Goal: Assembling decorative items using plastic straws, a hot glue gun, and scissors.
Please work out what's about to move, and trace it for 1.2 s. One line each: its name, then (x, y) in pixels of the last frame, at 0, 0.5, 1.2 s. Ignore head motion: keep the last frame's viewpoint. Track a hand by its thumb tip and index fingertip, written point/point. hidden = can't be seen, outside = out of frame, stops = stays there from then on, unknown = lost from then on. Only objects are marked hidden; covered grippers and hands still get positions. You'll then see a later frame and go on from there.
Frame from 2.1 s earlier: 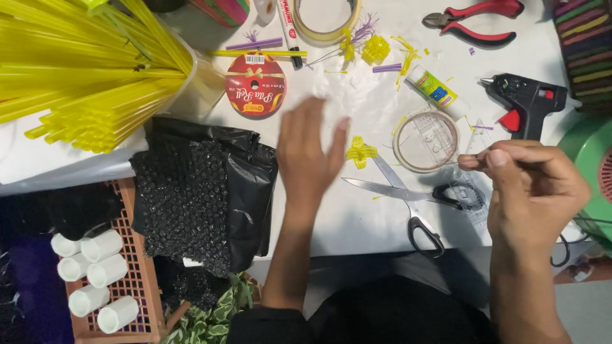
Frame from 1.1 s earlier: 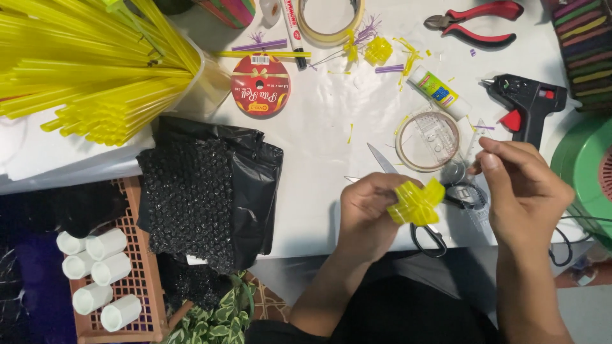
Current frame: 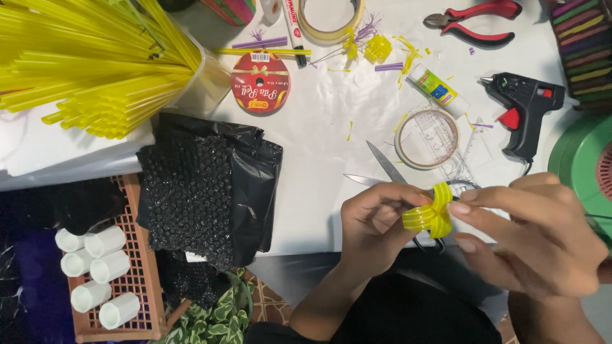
yellow woven straw flower: (431, 213) (418, 195) (395, 179)
left hand: (425, 219)/(421, 203) (404, 198)/(400, 185) (387, 190)/(377, 178)
right hand: (463, 232)/(464, 205) (524, 172)/(502, 135) (520, 137)/(556, 130)

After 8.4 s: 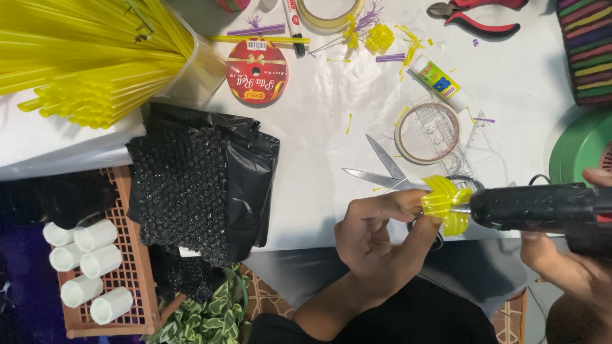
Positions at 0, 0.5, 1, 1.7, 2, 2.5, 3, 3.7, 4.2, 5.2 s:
yellow woven straw flower: (446, 204) (446, 200) (446, 202) (437, 195) (434, 194) (447, 211) (450, 212) (468, 239) (473, 219) (482, 232)
black hot glue gun: (545, 208) (562, 212) (570, 214) (549, 102) (552, 107) (545, 107) stops
left hand: (433, 218)/(404, 217) (432, 215)/(407, 212) (433, 213)/(405, 213) (432, 212)/(398, 197) (429, 210)/(399, 196) (432, 221)/(404, 206) (436, 220)/(398, 186) (441, 224)/(447, 213) (443, 220)/(447, 216) (464, 249)/(476, 252)

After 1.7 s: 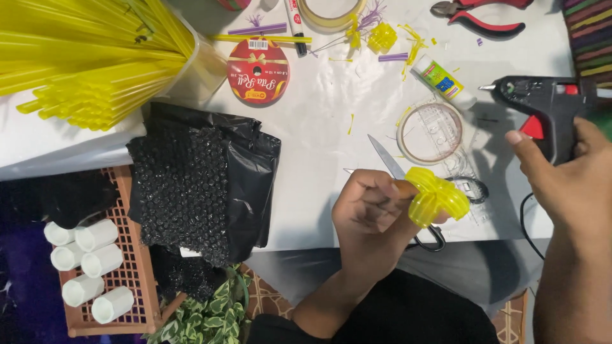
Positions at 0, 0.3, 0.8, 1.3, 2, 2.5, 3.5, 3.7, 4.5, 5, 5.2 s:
yellow woven straw flower: (436, 196) (433, 195) (446, 212) (449, 213) (467, 240) (473, 220) (482, 233) (483, 235) (478, 240) stops
left hand: (432, 213)/(397, 198) (429, 211)/(398, 197) (432, 222)/(403, 207) (435, 221)/(397, 187) (440, 226)/(446, 214) (442, 222)/(446, 217) (463, 251)/(475, 254) (462, 251)/(476, 258) (463, 258)/(475, 257) (462, 257)/(471, 260) (464, 247)/(467, 254)
right hand: (514, 129)/(542, 137) (521, 129)/(542, 139) (515, 223)/(553, 172) (457, 263)/(453, 240) (476, 261)/(472, 250) (489, 259)/(489, 231) (535, 274)/(504, 248) (525, 299)/(503, 249) (531, 286)/(499, 254) (529, 305)/(500, 252) (527, 308)/(497, 257)

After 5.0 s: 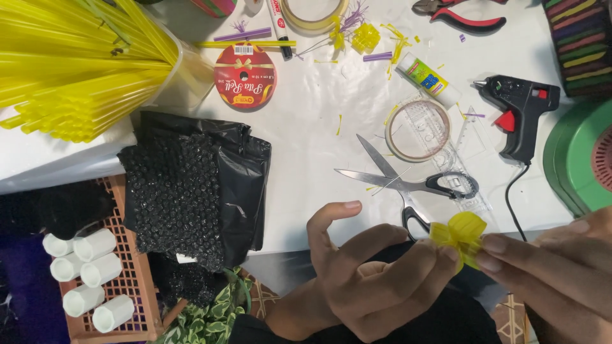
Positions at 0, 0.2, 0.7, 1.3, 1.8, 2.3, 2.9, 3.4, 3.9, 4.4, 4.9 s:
yellow woven straw flower: (460, 235) (461, 232) (459, 239) (455, 230) (457, 241) (463, 260) (464, 261) (464, 263) (464, 261) (452, 242) (432, 182)
left hand: (439, 253)/(451, 256) (443, 243)/(446, 250) (434, 240)/(439, 238) (430, 237)/(443, 236) (442, 247)/(439, 256) (432, 267)/(450, 282) (433, 267)/(454, 282) (430, 268)/(450, 282) (433, 269)/(451, 279) (436, 240)/(429, 255) (411, 188)/(416, 199)
right hand: (516, 298)/(486, 246) (515, 302)/(484, 252) (509, 274)/(483, 254) (501, 271)/(466, 245) (515, 287)/(480, 252) (538, 270)/(501, 241) (546, 291)/(498, 275) (519, 264)/(493, 282) (547, 278)/(499, 277) (484, 256)/(505, 257) (433, 190)/(431, 170)

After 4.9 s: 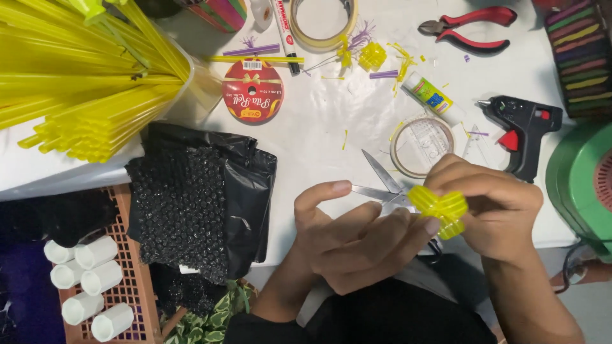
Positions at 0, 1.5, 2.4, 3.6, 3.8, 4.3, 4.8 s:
yellow woven straw flower: (439, 209) (394, 84) (393, 87) (392, 100) (392, 100) (415, 100) (410, 102)
left hand: (419, 216)/(425, 229) (387, 88)/(367, 64) (398, 94)/(372, 65) (365, 129)/(385, 95) (377, 134)/(389, 99) (389, 151)/(387, 113) (395, 150)/(403, 113)
right hand: (439, 215)/(437, 194) (395, 95)/(398, 79) (391, 100)/(399, 86) (398, 109)/(405, 106) (400, 107)/(407, 105) (416, 108)/(421, 100) (412, 110)/(416, 103)

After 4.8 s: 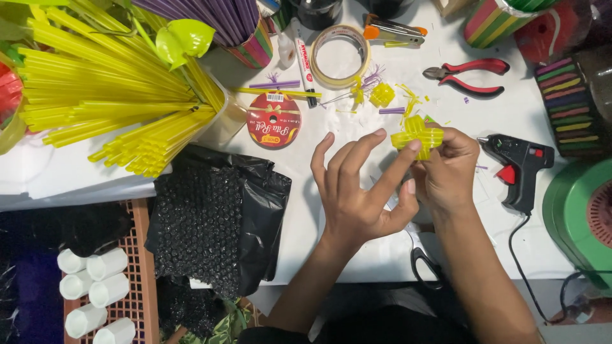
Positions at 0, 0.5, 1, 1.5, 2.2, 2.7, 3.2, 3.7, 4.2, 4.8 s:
yellow woven straw flower: (417, 138) (414, 151) (408, 152) (408, 152) (402, 153) (421, 123) (443, 122) (449, 136) (450, 152) (462, 149)
left hand: (404, 178)/(413, 147) (389, 161)/(395, 154) (401, 156)/(401, 163) (400, 159)/(400, 167) (389, 158)/(395, 166) (345, 222)/(330, 195) (341, 176)/(324, 160) (377, 234)/(397, 177) (397, 236)/(405, 210) (371, 135)/(360, 124)
right hand: (418, 143)/(422, 138) (420, 156)/(426, 149) (408, 161)/(416, 151) (406, 159)/(416, 150) (401, 157)/(411, 153) (427, 136)/(432, 128) (447, 132)/(455, 128) (452, 145)/(461, 139) (454, 159)/(464, 154) (465, 159)/(476, 151)

